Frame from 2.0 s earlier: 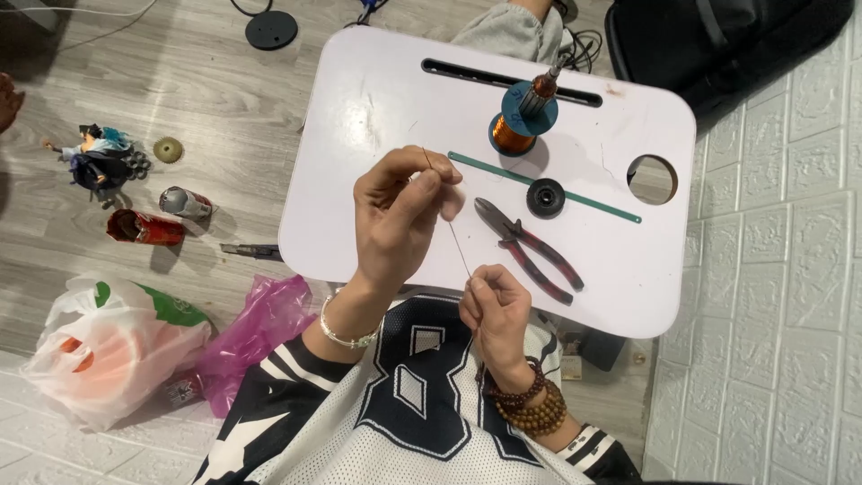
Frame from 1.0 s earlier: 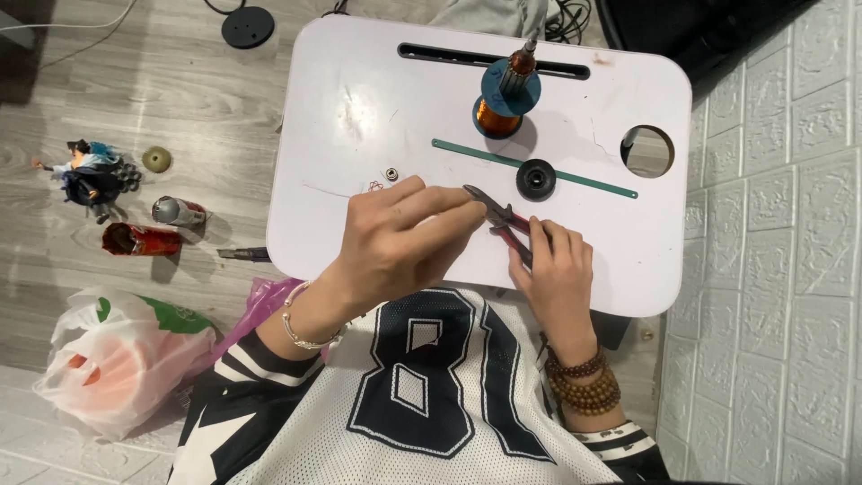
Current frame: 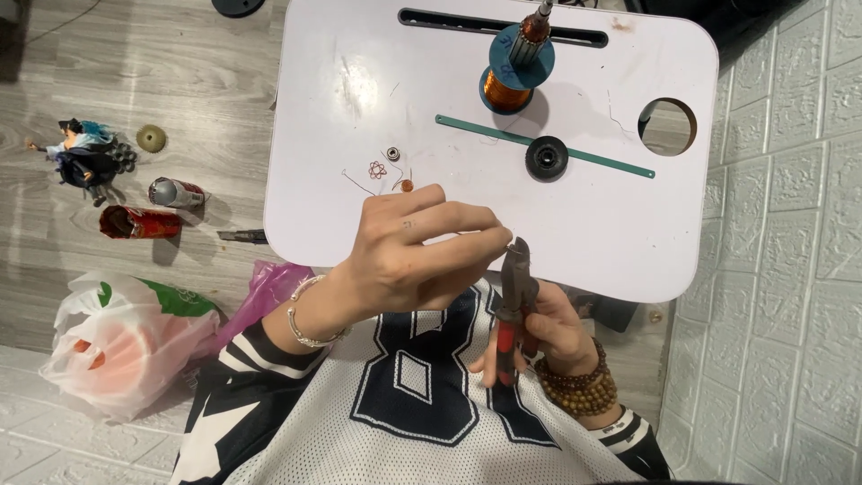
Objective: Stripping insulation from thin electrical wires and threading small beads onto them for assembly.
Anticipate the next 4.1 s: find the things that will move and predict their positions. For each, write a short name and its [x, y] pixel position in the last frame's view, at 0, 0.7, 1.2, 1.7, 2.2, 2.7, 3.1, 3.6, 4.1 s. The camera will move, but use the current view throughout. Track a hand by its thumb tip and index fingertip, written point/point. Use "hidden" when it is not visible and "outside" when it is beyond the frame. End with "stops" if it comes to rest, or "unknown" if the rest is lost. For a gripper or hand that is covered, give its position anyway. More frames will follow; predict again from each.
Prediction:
red and black cutting pliers: [512, 304] [515, 318] [514, 314] [517, 304] [626, 200] [657, 167] [662, 184] stops
thin copper wire: [418, 218] [425, 226] [429, 227] [434, 219] [378, 189] [291, 144] [402, 185] [401, 169] [410, 179]
left hand: [487, 235]/[504, 245] [496, 249]/[511, 262] [496, 250]/[512, 264] [496, 246]/[508, 261] [461, 195]/[472, 209] [178, 39]/[198, 45] [317, 102]/[334, 107] [307, 106]/[322, 113] [349, 106]/[359, 99]
right hand: [539, 317]/[506, 320] [541, 325]/[509, 330] [536, 323]/[497, 332] [545, 317]/[494, 354] [614, 221]/[607, 209] [640, 187]/[680, 169] [443, 263]/[452, 180] [458, 209]/[440, 205] [454, 235]/[446, 235]

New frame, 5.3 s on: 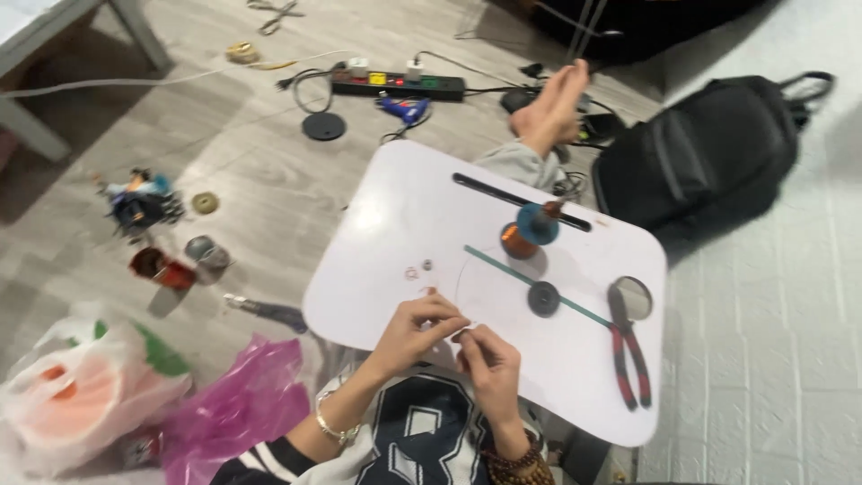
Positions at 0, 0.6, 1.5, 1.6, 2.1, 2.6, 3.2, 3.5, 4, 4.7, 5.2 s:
thin copper wire: [458, 290] [456, 284] [468, 280] [450, 249] [449, 247] [395, 256] [380, 252] [380, 255] [378, 254] [382, 255] [375, 272]
thin copper wire: hidden hidden hidden hidden [456, 256] [493, 290] [490, 324] [488, 320] [489, 318] [495, 321] [481, 322]
left hand: [463, 327]/[466, 330] [455, 265]/[457, 269] [472, 308]/[474, 305] [470, 303]/[473, 301] [469, 308]/[473, 307] [445, 284]/[449, 279] [424, 266]/[425, 258] [426, 270]/[429, 262] [428, 270]/[430, 262] [431, 272]/[433, 261] [445, 286]/[447, 278]
right hand: [461, 339]/[450, 341] [469, 334]/[457, 342] [475, 324]/[463, 317] [477, 321]/[466, 313] [473, 325]/[463, 320] [501, 323]/[489, 324] [544, 390]/[536, 385] [541, 386]/[535, 377] [543, 388]/[535, 380] [543, 387]/[533, 384] [516, 372]/[509, 370]

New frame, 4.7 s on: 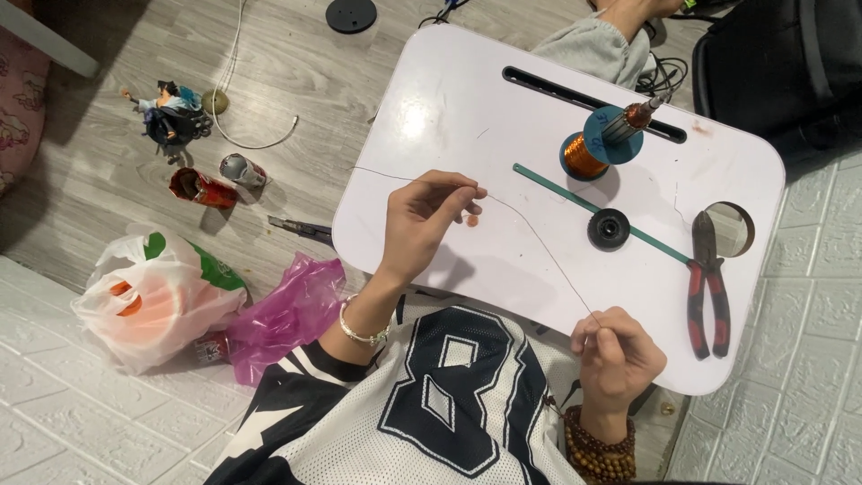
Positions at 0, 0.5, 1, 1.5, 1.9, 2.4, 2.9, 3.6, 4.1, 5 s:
thin copper wire: [411, 179] [404, 199] [431, 211] [422, 200] [438, 210] [435, 212] [435, 205] [431, 204] [431, 204] [445, 230]
thin copper wire: [550, 252] [530, 257] [547, 244] [569, 264] [569, 264] [569, 264] [557, 266] [529, 288] [528, 289] [532, 262]
left hand: [470, 198]/[473, 185] [488, 213]/[491, 205] [506, 240]/[515, 236] [484, 219]/[489, 217] [492, 237]/[497, 234] [487, 237]/[490, 233] [488, 232]/[492, 220] [490, 229]/[493, 218] [488, 229]/[493, 219] [505, 244]/[512, 239]
right hand: [602, 329]/[590, 325] [570, 313]/[562, 311] [517, 274]/[522, 257] [587, 267]/[586, 256] [557, 244]/[569, 234] [525, 342]/[528, 342] [538, 355]/[534, 353] [527, 374]/[523, 369] [527, 375]/[523, 372] [511, 340]/[502, 356]

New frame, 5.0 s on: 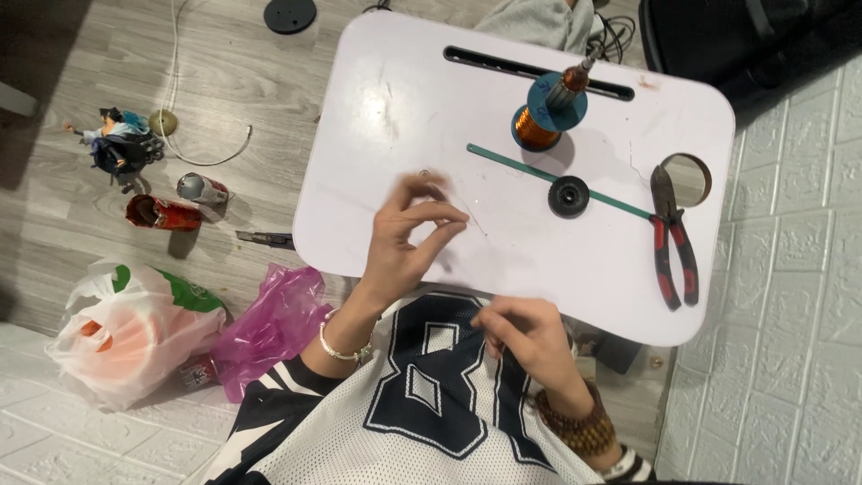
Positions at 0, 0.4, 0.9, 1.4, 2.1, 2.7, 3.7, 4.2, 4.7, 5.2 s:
thin copper wire: [397, 216] [397, 237] [407, 238] [409, 238] [421, 253] [403, 241] [372, 202] [371, 200] [374, 200] [372, 193]
thin copper wire: [485, 236] [482, 219] [521, 218] [541, 241] [555, 241] [593, 241] [506, 261] [501, 267] [497, 270] [495, 260]
left hand: [461, 221]/[466, 215] [472, 233]/[474, 230] [475, 262]/[480, 254] [473, 262]/[480, 260] [482, 268]/[489, 262] [482, 271]/[489, 260] [425, 228]/[429, 225] [428, 233]/[432, 230] [422, 233]/[425, 230] [417, 221]/[420, 220]
right hand: [484, 315]/[478, 332] [465, 301]/[452, 310] [481, 271]/[470, 267] [506, 258]/[490, 261] [510, 260]/[500, 256] [508, 266]/[496, 260] [574, 292]/[563, 289] [548, 296]/[546, 280] [543, 284]/[549, 265] [550, 288]/[543, 283]

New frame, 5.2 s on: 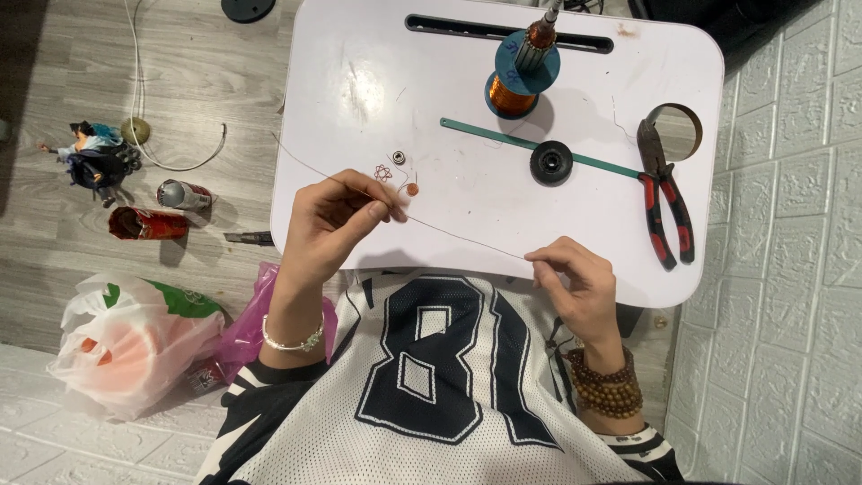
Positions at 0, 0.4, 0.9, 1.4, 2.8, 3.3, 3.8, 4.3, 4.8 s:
thin copper wire: [331, 179] [345, 178] [367, 180] [376, 215] [418, 198] [409, 199] [395, 200] [410, 194] [416, 180]
thin copper wire: [467, 238] [478, 247] [493, 234] [512, 217] hidden hidden hidden hidden hidden
left hand: [383, 204]/[387, 203] [389, 211]/[395, 212] [414, 219]/[419, 216] [458, 233]/[464, 227] [466, 245]/[471, 233] [466, 246]/[467, 233] [465, 250]/[467, 224] [470, 252]/[473, 243] [472, 241]/[476, 226]
right hand: [536, 259]/[528, 256] [540, 260]/[534, 259] [578, 259]/[568, 258] [470, 238]/[474, 227] [476, 235]/[475, 239] [479, 240]/[477, 242] [483, 246]/[480, 250] [477, 245]/[475, 246] [480, 237]/[479, 237]

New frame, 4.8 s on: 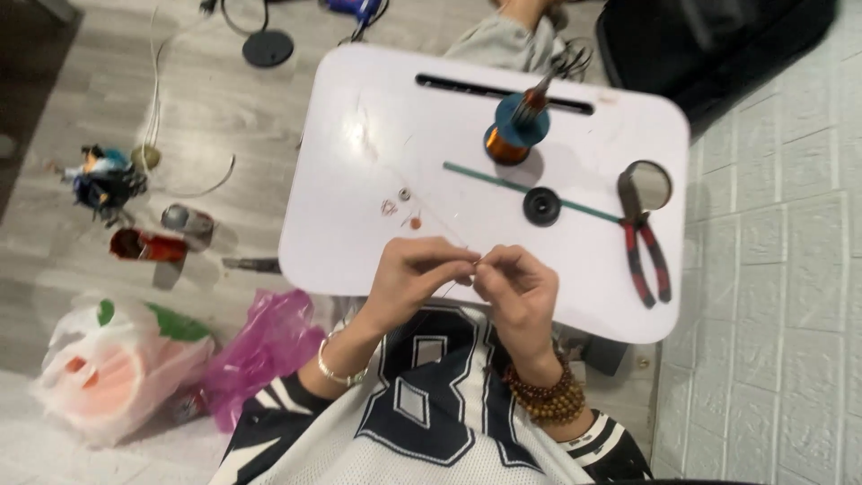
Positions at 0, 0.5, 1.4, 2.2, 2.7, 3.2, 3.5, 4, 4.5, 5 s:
thin copper wire: [426, 213] [431, 228] hidden hidden [417, 212] [415, 215] [415, 218] [420, 217] [454, 221] [489, 225]
thin copper wire: hidden hidden hidden hidden [516, 220] [499, 233] [508, 236] [524, 240] [512, 244] hidden
left hand: [473, 269]/[477, 256] [472, 275]/[476, 266] [466, 291]/[469, 290] [459, 267]/[467, 261] [453, 242]/[466, 224] [449, 222]/[466, 203] [444, 226]/[461, 199] [456, 238]/[480, 235] [477, 257]/[498, 264] [483, 264]/[500, 274]
right hand: [480, 266]/[478, 266] [482, 269]/[479, 275] [482, 226]/[465, 216] [488, 236]/[488, 233] [473, 244]/[478, 239] [462, 276]/[461, 268] [480, 262]/[485, 231] [497, 255]/[475, 245] [481, 266]/[463, 263] [476, 280]/[472, 281]

